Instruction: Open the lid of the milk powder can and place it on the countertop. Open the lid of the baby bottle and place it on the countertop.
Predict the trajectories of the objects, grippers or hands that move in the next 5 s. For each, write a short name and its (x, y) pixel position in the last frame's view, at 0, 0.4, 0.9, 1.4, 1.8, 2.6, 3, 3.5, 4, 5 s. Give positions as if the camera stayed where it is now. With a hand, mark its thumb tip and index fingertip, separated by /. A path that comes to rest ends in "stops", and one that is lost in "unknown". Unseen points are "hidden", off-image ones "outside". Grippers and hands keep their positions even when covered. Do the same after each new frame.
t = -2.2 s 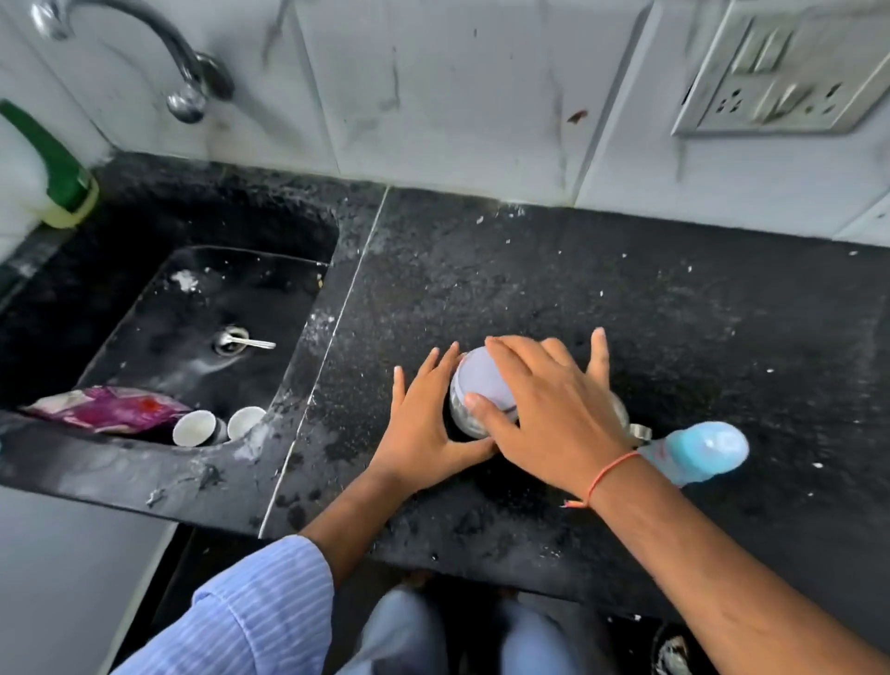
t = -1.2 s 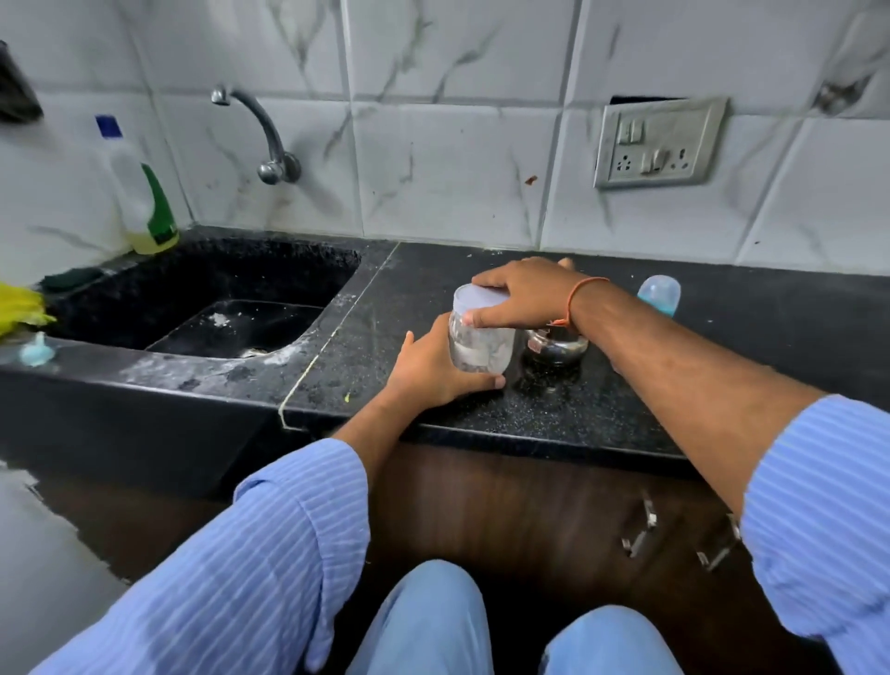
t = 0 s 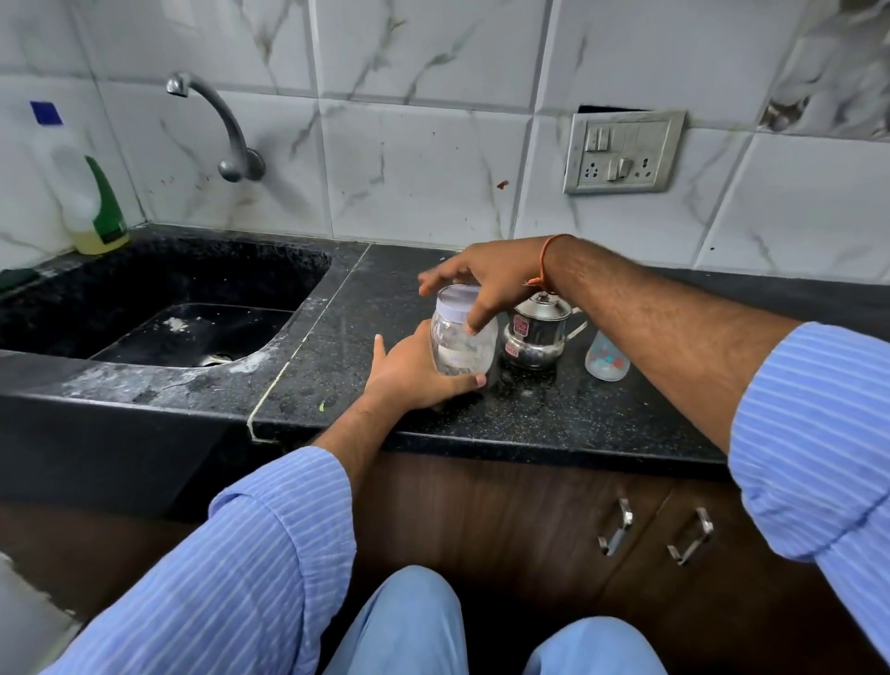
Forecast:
pale lavender jar lid: (460, 301) (459, 300) (463, 299) (462, 298) (466, 275) (713, 382) (698, 364) (705, 360) stops
patterned baby bottle: (608, 358) (608, 358) (608, 358) (608, 358) (608, 358) (608, 358) (608, 358) (608, 358) (599, 364) (539, 379)
clear baby bottle cap: (632, 295) (632, 295) (632, 295) (632, 295) (632, 295) (632, 295) (632, 295) (632, 295) (619, 306) (557, 322)
teal bottle ring with nipple: (625, 314) (625, 314) (625, 314) (625, 314) (625, 314) (625, 314) (625, 314) (625, 314) (611, 328) (548, 350)
left hand: (485, 372)/(446, 326) (485, 373)/(446, 330) (486, 374)/(448, 333) (487, 374)/(450, 333) (486, 375)/(450, 332) (489, 377)/(433, 316) (484, 371)/(431, 312) (488, 361)/(423, 294) (521, 400)/(509, 316) (564, 404)/(544, 369)
right hand: (465, 330)/(423, 288) (453, 325)/(428, 273) (455, 321)/(424, 263) (454, 320)/(428, 269) (456, 304)/(435, 257) (682, 397)/(705, 361) (667, 379)/(695, 346) (648, 349)/(671, 308) (591, 339)/(608, 324) (536, 337)/(549, 329)

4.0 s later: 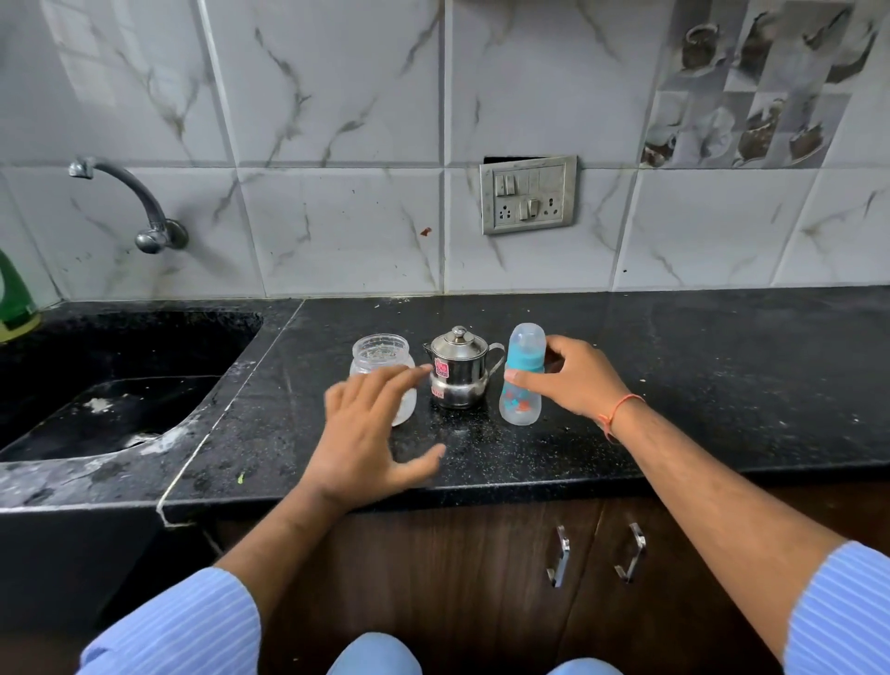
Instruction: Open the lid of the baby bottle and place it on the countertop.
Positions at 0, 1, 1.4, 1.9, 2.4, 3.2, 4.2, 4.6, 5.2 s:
patterned baby bottle: (521, 395) (462, 419) stops
clear baby bottle cap: (527, 340) (464, 364) (467, 320) (551, 338) (548, 362) hidden (544, 368) stops
teal bottle ring with nipple: (524, 360) (464, 390) (466, 382) (466, 383) (464, 385) stops
left hand: (441, 444)/(421, 363) (484, 442)/(467, 408) (483, 443)/(467, 411) (478, 444)/(464, 415) (478, 443)/(464, 413) (480, 444)/(465, 417) (479, 446)/(463, 422) (482, 447)/(463, 424) (482, 445)/(461, 416)
right hand: (506, 374)/(523, 357) (445, 381)/(462, 370) (448, 337)/(459, 322) (542, 349)/(557, 322) (530, 368)/(555, 352) (454, 387)/(470, 364) (466, 392)/(448, 370) (454, 397)/(469, 372) (471, 394)/(440, 371)

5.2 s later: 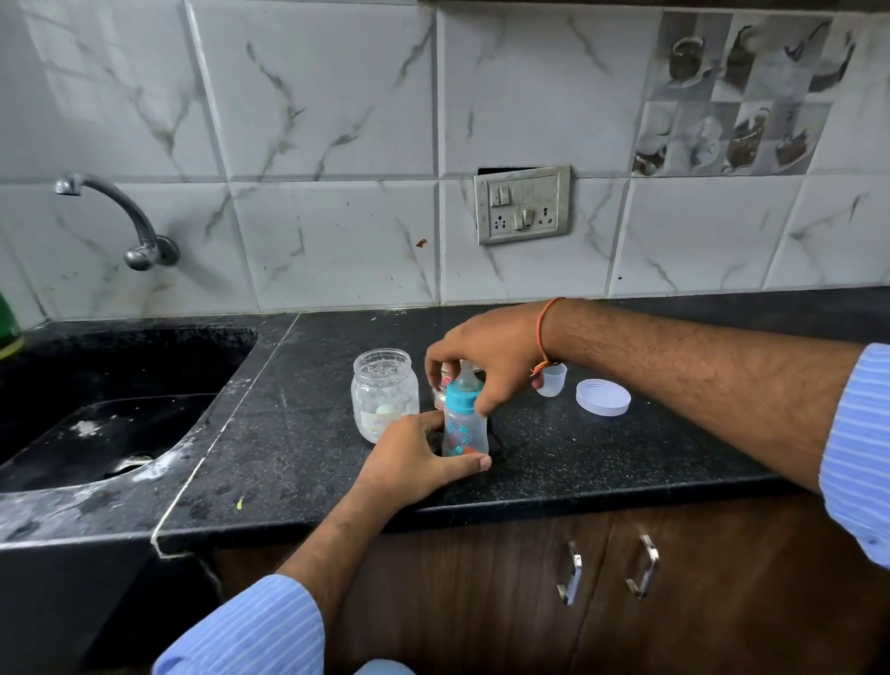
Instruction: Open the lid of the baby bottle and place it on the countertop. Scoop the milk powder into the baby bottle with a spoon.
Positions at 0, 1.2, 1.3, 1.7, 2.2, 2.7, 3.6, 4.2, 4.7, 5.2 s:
clear milk powder jar: (385, 395) (385, 395) (385, 395) (385, 395) (385, 395) (385, 395) (385, 395) (380, 394) (358, 388) (354, 388)
patterned baby bottle: (464, 433) (461, 433) (462, 433) (459, 424) (463, 420) (464, 416) (437, 446) stops
teal bottle ring with nipple: (463, 397) (462, 395) (461, 392) (504, 347) (552, 340) (550, 365) stops
pale green measuring spoon: (385, 411) (385, 411) (385, 411) (385, 411) (385, 411) (385, 411) hidden hidden hidden (361, 387)
left hand: (489, 460)/(465, 430) (489, 463)/(460, 426) (489, 463)/(461, 426) (490, 466)/(464, 427) (490, 469)/(466, 430) (490, 468)/(467, 431) (436, 411)/(424, 375) (411, 418)/(357, 365) (383, 427)/(340, 359) (391, 429)/(339, 356)
right hand: (477, 409)/(444, 386) (467, 413)/(443, 382) (462, 414)/(445, 386) (502, 368)/(488, 331) (551, 354)/(543, 321) (547, 382)/(542, 358) (488, 317)/(489, 316) (382, 369)/(383, 374) (334, 440)/(361, 416) (343, 432)/(375, 414)

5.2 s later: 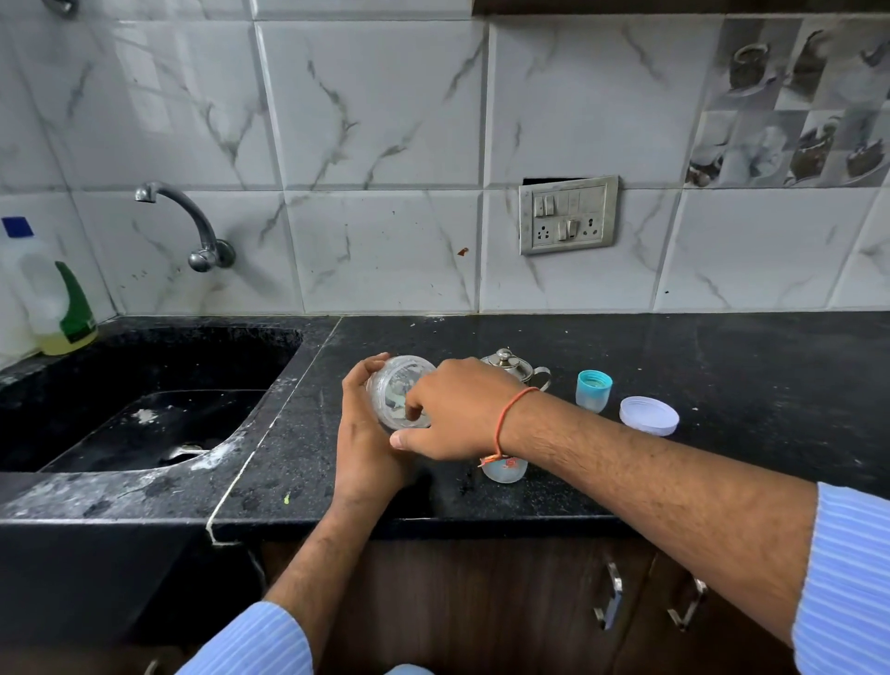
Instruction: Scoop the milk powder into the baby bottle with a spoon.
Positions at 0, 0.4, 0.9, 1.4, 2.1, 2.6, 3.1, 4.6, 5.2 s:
pale green measuring spoon: (405, 392) (409, 412) (401, 394) (404, 411) (416, 406) hidden hidden (446, 352) (531, 377)
left hand: (433, 436)/(388, 362) (440, 421)/(384, 366) (440, 419)/(385, 364) (443, 428)/(397, 364) (440, 432)/(400, 367) (440, 429)/(398, 367) (442, 429)/(398, 365) (446, 427)/(385, 369) (436, 411)/(371, 355)
right hand: (389, 436)/(419, 420) (437, 401)/(418, 404) (424, 387)/(424, 388) (438, 403)/(433, 407) (432, 406)/(433, 411) (425, 409)/(435, 433) (433, 398)/(430, 403) (485, 353)/(479, 354) (572, 368)/(564, 373)

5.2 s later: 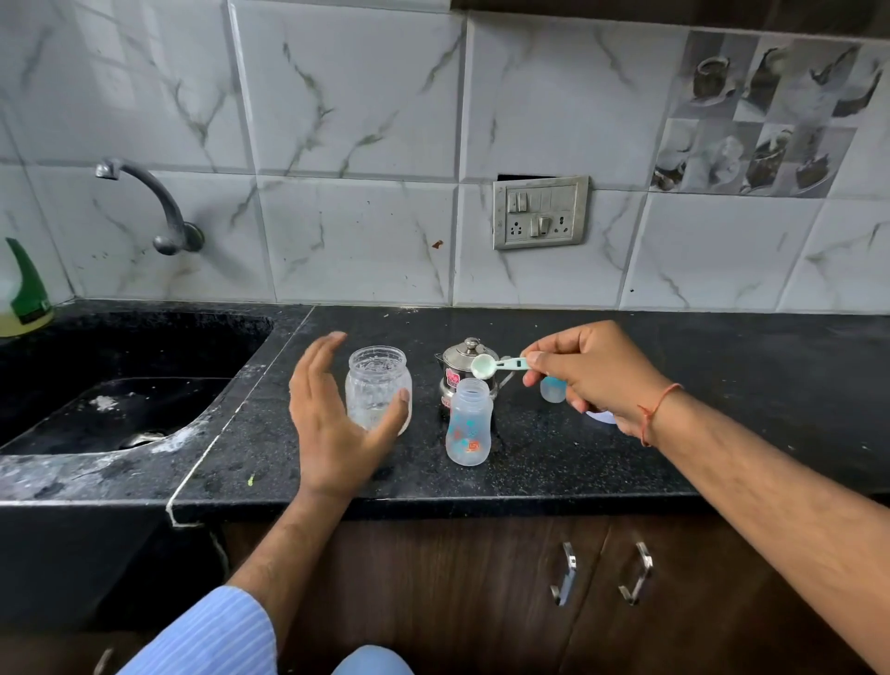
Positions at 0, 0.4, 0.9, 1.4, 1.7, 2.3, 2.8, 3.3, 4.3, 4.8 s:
pale green measuring spoon: (496, 365) (484, 381) (482, 385) (483, 384) (484, 386) (482, 385) (485, 384) (482, 382) (377, 363) (378, 408)
left hand: (402, 394)/(339, 339) (481, 443)/(439, 386) (490, 455)/(463, 411) (487, 463)/(458, 407) (486, 463)/(459, 410) (486, 463)/(459, 411) (486, 462)/(458, 410) (483, 446)/(440, 394) (409, 414)/(352, 355) (413, 411)/(341, 359)
right hand: (533, 355)/(526, 360) (515, 372)/(504, 372) (513, 382)/(500, 376) (523, 387)/(504, 377) (528, 392)/(510, 381) (533, 400)/(511, 385) (532, 396)/(512, 381) (518, 385)/(508, 377) (379, 356)/(373, 355) (413, 330)/(410, 322)

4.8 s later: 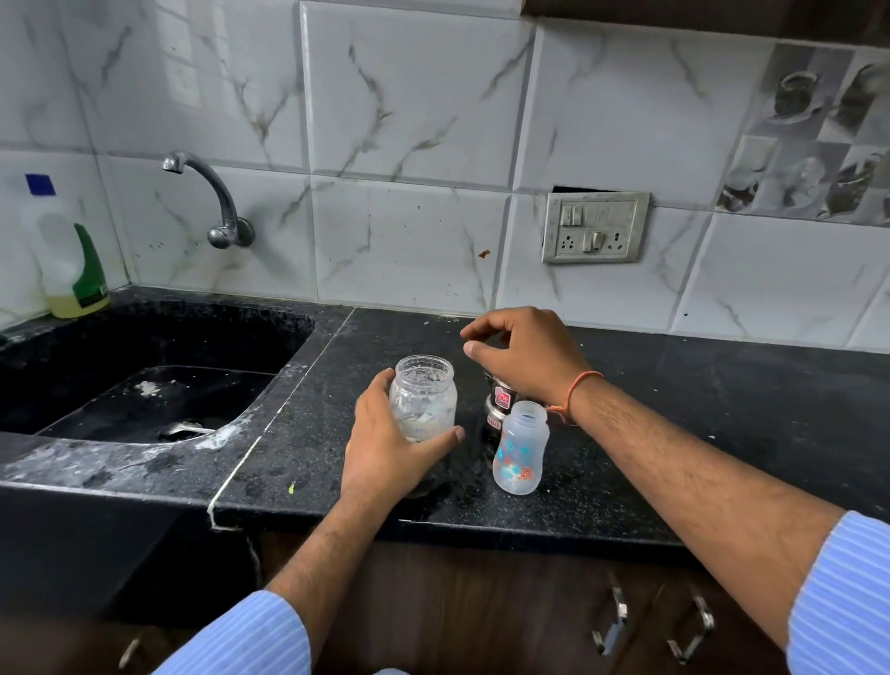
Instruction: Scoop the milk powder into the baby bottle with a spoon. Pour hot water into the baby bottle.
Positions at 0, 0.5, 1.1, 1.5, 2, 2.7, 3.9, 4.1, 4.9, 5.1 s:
small steel kettle: (503, 398) (503, 398) (526, 392) (543, 401) (622, 407) (600, 405) stops
left hand: (461, 430)/(388, 368) (515, 456)/(481, 389) (541, 494)/(516, 449) (541, 499)/(515, 452) stops
right hand: (468, 345)/(465, 336) (571, 368)/(567, 364) (553, 372)/(549, 404) (573, 367)/(564, 397) (622, 331)/(640, 376) (595, 331)/(623, 371) (585, 338)/(611, 373) (589, 339)/(617, 372) (588, 339)/(627, 366) (588, 340)/(630, 366)

